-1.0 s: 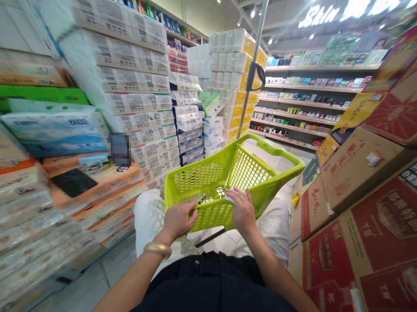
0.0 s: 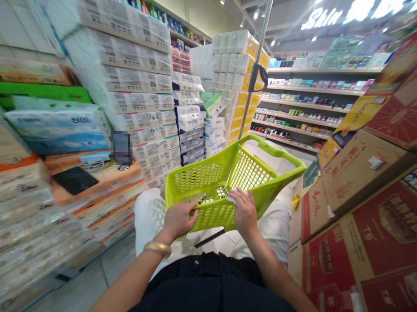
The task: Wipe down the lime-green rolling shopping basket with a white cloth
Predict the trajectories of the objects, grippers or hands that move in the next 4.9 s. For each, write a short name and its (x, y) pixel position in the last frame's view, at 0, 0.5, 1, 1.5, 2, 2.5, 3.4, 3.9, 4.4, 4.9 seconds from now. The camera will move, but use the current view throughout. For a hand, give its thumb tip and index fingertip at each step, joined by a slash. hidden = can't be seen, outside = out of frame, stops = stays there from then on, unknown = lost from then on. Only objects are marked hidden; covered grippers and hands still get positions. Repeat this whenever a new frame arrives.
white cloth: (231, 199) (231, 199) (250, 189) (229, 191) (250, 186) (256, 184) (238, 193) (241, 192) (242, 193) (250, 189)
left hand: (197, 210)/(197, 211) (197, 210)/(197, 210) (190, 207)/(194, 207) (215, 207)/(219, 188) (215, 211)/(223, 191) (212, 212)/(221, 192) stops
right hand: (241, 203)/(229, 195) (240, 202)/(229, 194) (256, 192)/(246, 185) (236, 193)/(226, 188) (255, 191)/(245, 183) (260, 190)/(250, 181) (246, 197)/(236, 189) (251, 196)/(239, 188) (251, 196)/(240, 188) (256, 195)/(245, 186)

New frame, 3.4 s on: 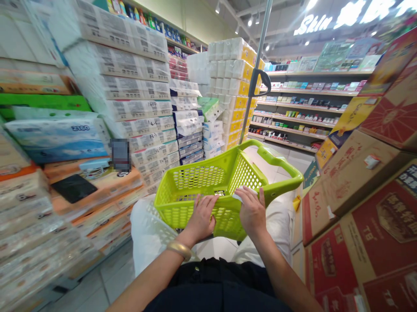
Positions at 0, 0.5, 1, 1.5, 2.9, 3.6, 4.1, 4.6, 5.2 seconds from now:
lime-green shopping cart: (220, 189) (219, 189) (218, 189) (219, 189) (220, 190) (220, 189) (220, 189) (225, 186) (225, 179)
white cloth: (237, 197) (240, 196) (241, 196) (248, 192) (249, 193) (262, 187) (258, 188) (281, 176) (262, 181)
left hand: (211, 217)/(220, 196) (211, 217)/(220, 195) (210, 217)/(219, 196) (210, 217)/(219, 196) (210, 218)/(219, 197) (210, 218)/(219, 196) (210, 218)/(219, 196) (212, 212)/(223, 190) (204, 197)/(210, 178)
right hand: (245, 200)/(234, 193) (250, 199)/(238, 192) (250, 199)/(239, 191) (255, 198)/(244, 189) (256, 197)/(245, 189) (268, 191)/(258, 183) (265, 192)/(254, 184) (283, 179)/(275, 174) (269, 185)/(258, 178)

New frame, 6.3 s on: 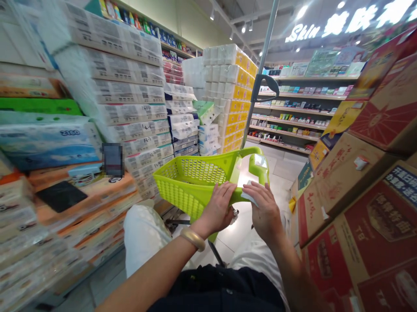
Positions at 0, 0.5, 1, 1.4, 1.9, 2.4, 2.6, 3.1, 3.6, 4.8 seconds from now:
white cloth: (248, 197) (245, 203) (242, 210) (249, 209) (251, 211) (250, 210) (225, 218) (227, 220) (252, 213) (243, 206)
left hand: (229, 209)/(238, 187) (226, 211)/(236, 190) (224, 214)/(234, 193) (221, 218)/(232, 196) (220, 219)/(230, 199) (220, 219)/(230, 200) (220, 220)/(229, 200) (221, 222)/(229, 201) (218, 222)/(227, 203) (205, 201)/(209, 199)
right hand: (253, 197)/(242, 190) (249, 203)/(239, 196) (247, 209)/(235, 203) (251, 211)/(240, 203) (252, 212)/(242, 205) (249, 211)/(238, 204) (235, 218)/(219, 211) (236, 219)/(219, 216) (252, 212)/(242, 208) (243, 208)/(236, 202)

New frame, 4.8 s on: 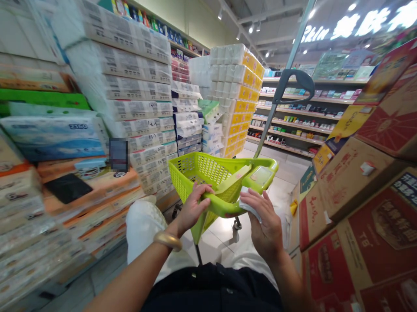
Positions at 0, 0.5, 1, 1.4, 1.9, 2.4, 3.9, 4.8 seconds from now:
white cloth: (248, 205) (261, 194) (249, 186) (252, 177) (236, 176) (244, 186) (240, 199) (238, 189)
left hand: (209, 199)/(213, 197) (216, 201)/(220, 190) (233, 206)/(224, 204) (230, 207)/(219, 201) (224, 208)/(211, 202) (220, 207)/(207, 201) stops
right hand: (247, 208)/(240, 201) (257, 196)/(249, 187) (249, 189)/(239, 180) (247, 178)/(239, 177) (231, 177)/(227, 180) (242, 189)/(232, 183) (241, 205)/(232, 195) (237, 193)/(227, 184)

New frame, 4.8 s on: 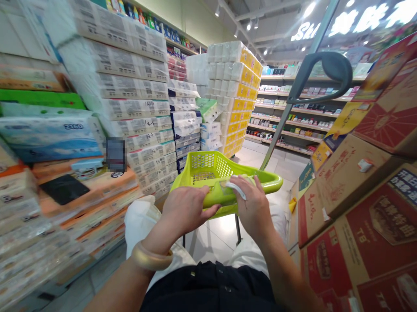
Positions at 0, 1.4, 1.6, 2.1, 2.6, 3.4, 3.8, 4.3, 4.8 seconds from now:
lime-green shopping cart: (215, 181) (214, 182) (211, 182) (206, 182) (205, 183) (216, 180) (212, 181) (210, 181) (208, 181)
white cloth: (236, 188) (236, 183) (224, 189) (217, 180) (218, 181) (241, 193) (235, 195) stops
left hand: (217, 205)/(204, 199) (210, 204)/(197, 199) (207, 204)/(195, 198) (206, 205)/(194, 198) (205, 204)/(193, 198) (216, 201)/(215, 176) (212, 198)/(212, 176) (205, 195)/(205, 176) (199, 191)/(201, 178)
right hand: (236, 191)/(225, 183) (236, 186)/(224, 180) (228, 190)/(217, 183) (219, 180)/(210, 179) (219, 182)/(208, 180) (243, 194)/(234, 187) (238, 197)/(229, 189) (236, 197)/(227, 191) (236, 197)/(226, 191)

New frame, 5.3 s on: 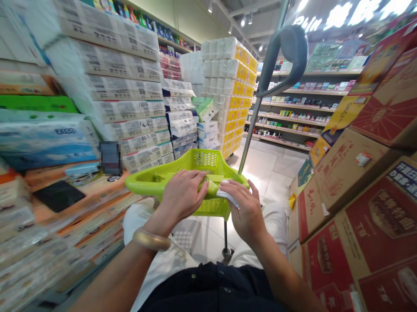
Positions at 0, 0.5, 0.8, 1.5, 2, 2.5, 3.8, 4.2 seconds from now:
white cloth: (226, 195) (228, 194) (217, 199) (232, 195) (239, 193) (242, 196) (248, 197) (247, 196)
left hand: (208, 181)/(207, 173) (207, 185)/(206, 177) (200, 187)/(200, 179) (198, 190)/(200, 181) (200, 190)/(202, 181) (197, 189)/(200, 181) (194, 189)/(198, 181) (193, 188)/(197, 181)
right hand: (230, 196)/(219, 190) (232, 194)/(222, 188) (223, 198)/(213, 192) (230, 197)/(221, 191) (235, 195)/(227, 190) (239, 200)/(230, 193) (246, 200)/(240, 193) (245, 199)/(239, 192)

